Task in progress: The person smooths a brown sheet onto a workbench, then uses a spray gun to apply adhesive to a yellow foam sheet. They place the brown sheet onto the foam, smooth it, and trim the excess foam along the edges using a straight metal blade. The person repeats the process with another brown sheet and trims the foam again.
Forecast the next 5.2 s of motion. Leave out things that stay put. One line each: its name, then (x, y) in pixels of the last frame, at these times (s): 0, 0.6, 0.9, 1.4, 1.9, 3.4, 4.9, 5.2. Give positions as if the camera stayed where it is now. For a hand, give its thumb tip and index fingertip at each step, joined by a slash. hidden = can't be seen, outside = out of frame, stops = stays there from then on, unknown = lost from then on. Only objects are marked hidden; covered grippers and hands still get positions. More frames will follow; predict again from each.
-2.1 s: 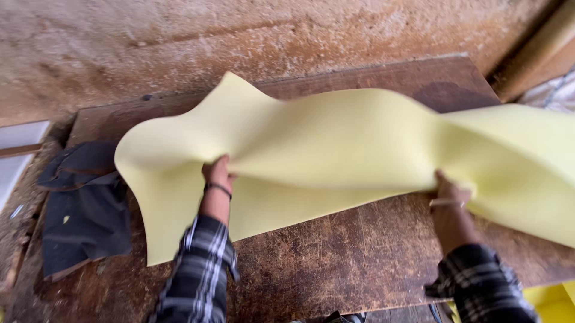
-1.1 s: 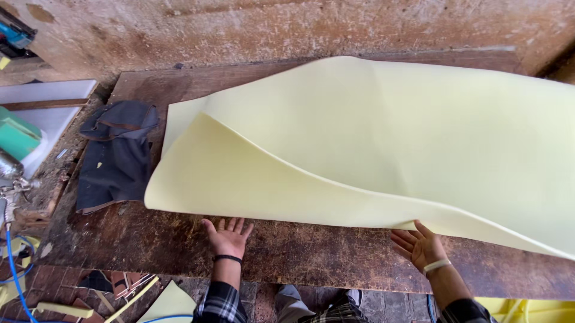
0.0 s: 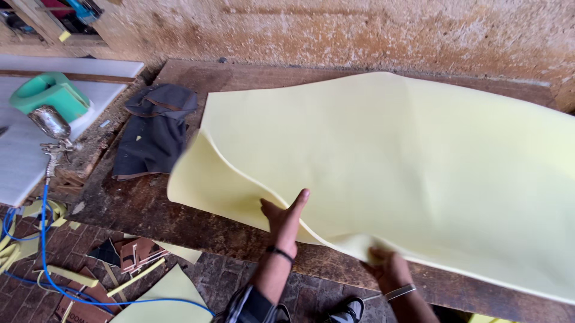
large pale yellow foam sheet: (395, 170) (369, 174) (401, 159) (400, 169) (405, 179) (338, 173) (340, 183) (339, 181)
left hand: (302, 193)/(258, 201) (256, 232)/(259, 230) (266, 234)/(266, 232) (243, 235)/(243, 233) (242, 245)/(239, 244) (405, 260)/(400, 242) (488, 192)/(471, 168) (488, 190)/(471, 167)
right hand: (376, 247)/(373, 241) (351, 258)/(356, 257) (351, 253)/(352, 254) (386, 254)/(388, 254) (381, 264)/(380, 265) outside (567, 170)/(561, 149) (547, 198)/(531, 189)

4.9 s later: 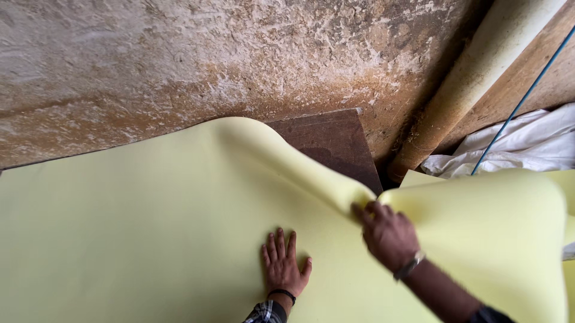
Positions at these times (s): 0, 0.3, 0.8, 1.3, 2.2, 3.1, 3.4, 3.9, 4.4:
large pale yellow foam sheet: (216, 242) (209, 245) (247, 216) (250, 227) (223, 270) (167, 284) (241, 211) stops
left hand: (309, 260)/(291, 232) (309, 258)/(290, 231) (310, 259)/(292, 231) (310, 258)/(294, 230) outside/(250, 320) outside outside outside outside
right hand: (361, 232)/(353, 206) (331, 288)/(323, 271) (375, 194)/(390, 177) (363, 224)/(382, 203) outside outside outside/(117, 319) outside outside

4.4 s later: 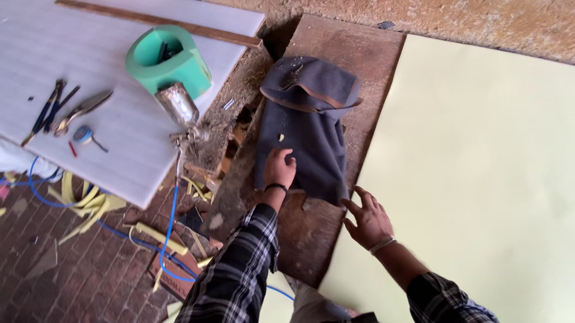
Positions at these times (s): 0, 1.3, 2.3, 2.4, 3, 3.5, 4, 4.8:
large brown sheet with grey backing: (305, 148) (300, 168) (368, 230) (409, 270) outside outside outside outside
smaller folded brown and grey sheet: (311, 84) (311, 84) (374, 172) (435, 207) outside outside outside outside
left hand: (295, 156)/(291, 148) (276, 158)/(253, 145) (364, 284)/(371, 287) outside outside outside outside outside
right hand: (345, 221)/(342, 200) (332, 224)/(331, 226) (421, 229)/(398, 216) (497, 275)/(448, 246) outside outside outside outside

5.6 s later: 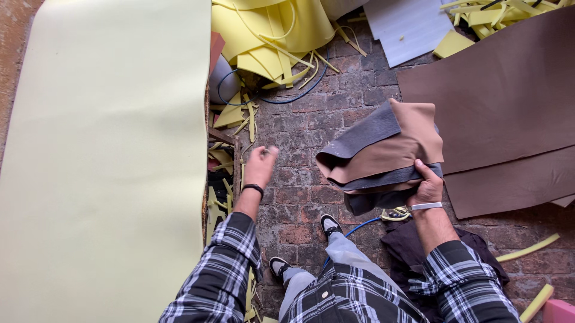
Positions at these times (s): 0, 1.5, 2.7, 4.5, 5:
large brown sheet with grey backing: (382, 184) (314, 158) (274, 174) outside (67, 265)
smaller folded brown and grey sheet: (386, 142) (294, 135) (234, 166) outside outside
left hand: (276, 149)/(263, 149) (287, 180)/(255, 157) (171, 183)/(178, 172) outside (141, 306)/(120, 312)
right hand: (416, 160)/(415, 150) (326, 140)/(325, 132) (298, 136)/(292, 133) outside (85, 241)/(89, 244)

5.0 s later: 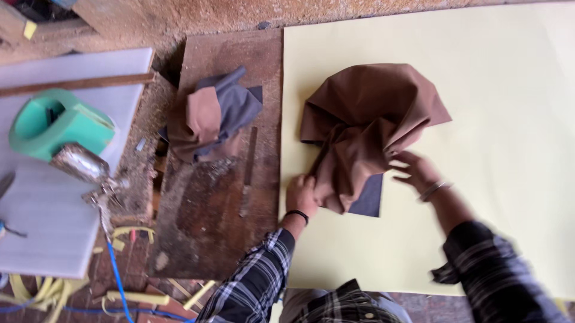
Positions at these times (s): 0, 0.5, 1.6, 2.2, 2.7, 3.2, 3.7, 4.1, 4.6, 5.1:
large brown sheet with grey backing: (368, 130) (362, 134) (387, 156) (424, 79) (472, 106) (399, 171) (400, 177) (394, 180) (400, 185) (397, 187)
left hand: (319, 199)/(313, 177) (302, 153)/(299, 152) (331, 192)/(318, 185) (261, 62)/(275, 61) (250, 134)/(239, 119) (290, 223)/(287, 222) (271, 222)/(268, 222) (275, 234)/(264, 238) (277, 246)/(266, 248) (272, 244)/(262, 247)
right hand: (400, 152)/(389, 148) (366, 145)/(357, 139) (465, 157)/(461, 152) outside unknown

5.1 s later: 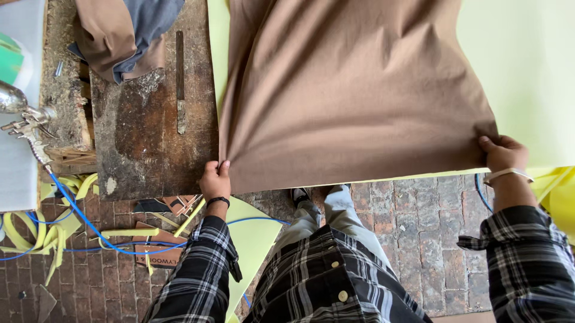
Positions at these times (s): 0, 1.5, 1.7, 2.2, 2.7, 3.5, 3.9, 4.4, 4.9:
large brown sheet with grey backing: (350, 81) (349, 50) (350, 61) (361, 70) (348, 84) (359, 121) (356, 122) (358, 123) (355, 116)
small yellow foam scrap: hidden hidden hidden hidden hidden (310, 81) (310, 81) (311, 89) (209, 130)
left hand: (228, 159)/(219, 164) (222, 145)/(216, 143) (230, 103)/(226, 99) (264, 3)/(251, 5) (288, 149)/(298, 153) (305, 129)/(296, 115) (288, 82)/(290, 83) (313, 101)/(307, 87) (220, 133)/(207, 126)
right hand: (479, 130)/(480, 131) (338, 65)/(336, 60) (299, 36)/(300, 25) (296, 50)/(300, 44) (387, 42)/(391, 43) (386, 149)/(385, 157) (387, 154)/(388, 162) (382, 151)/(384, 158) (392, 133)/(397, 127)

